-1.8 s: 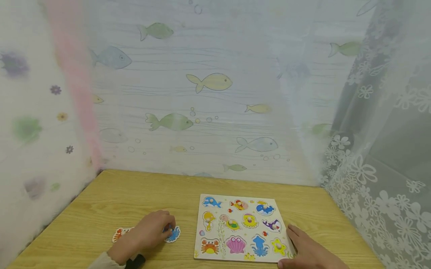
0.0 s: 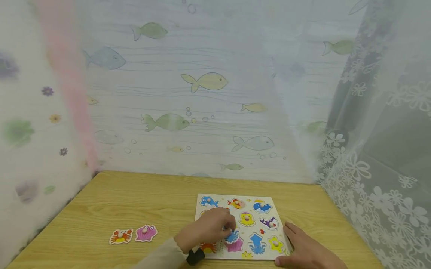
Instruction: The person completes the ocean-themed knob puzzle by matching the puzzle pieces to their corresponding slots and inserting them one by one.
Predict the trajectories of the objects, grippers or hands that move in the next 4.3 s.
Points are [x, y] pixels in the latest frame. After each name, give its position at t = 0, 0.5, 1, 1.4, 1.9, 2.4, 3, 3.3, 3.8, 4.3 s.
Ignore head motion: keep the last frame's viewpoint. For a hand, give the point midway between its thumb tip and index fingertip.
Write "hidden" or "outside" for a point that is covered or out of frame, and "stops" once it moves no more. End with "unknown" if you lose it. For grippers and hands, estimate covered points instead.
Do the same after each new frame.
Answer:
blue squid puzzle piece: [231, 235] [249, 243] [256, 246] [258, 247] [257, 247] stops
left hand: [231, 231] [247, 239] [255, 242] [257, 242] [257, 243] [254, 241] [231, 238] [215, 238] [186, 233] [167, 231]

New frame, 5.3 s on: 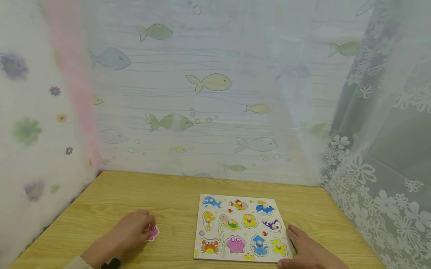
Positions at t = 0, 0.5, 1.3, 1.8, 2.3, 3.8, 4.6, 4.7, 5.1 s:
pink shell puzzle piece: [149, 233] [149, 233] [160, 228] [185, 225] [211, 230] [236, 244] stops
left hand: [152, 231] [148, 231] [158, 225] [183, 222] [208, 227] [233, 242] [234, 244] [234, 244] [222, 238]

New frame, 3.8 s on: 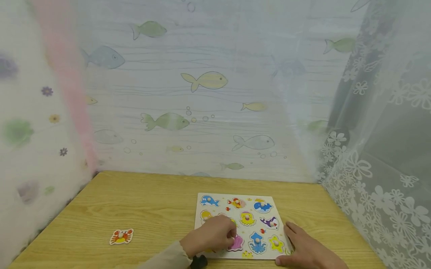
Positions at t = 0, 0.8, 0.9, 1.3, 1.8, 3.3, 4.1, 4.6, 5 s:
orange crab puzzle piece: [121, 237] [121, 237] [121, 237] [121, 237] [121, 237] [121, 237] [122, 237] [127, 234] [143, 232]
left hand: [231, 241] [232, 243] [232, 243] [220, 237] [191, 231] [126, 232] [122, 236] [128, 235] [143, 231]

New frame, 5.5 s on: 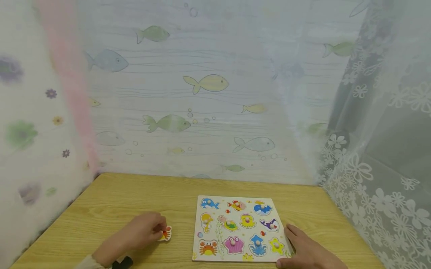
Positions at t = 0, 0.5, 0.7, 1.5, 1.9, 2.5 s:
orange crab puzzle piece: [161, 234] [181, 237] [187, 238] [207, 248] [209, 247] hidden
left hand: [162, 233] [180, 236] [186, 237] [204, 246] [208, 247] unknown

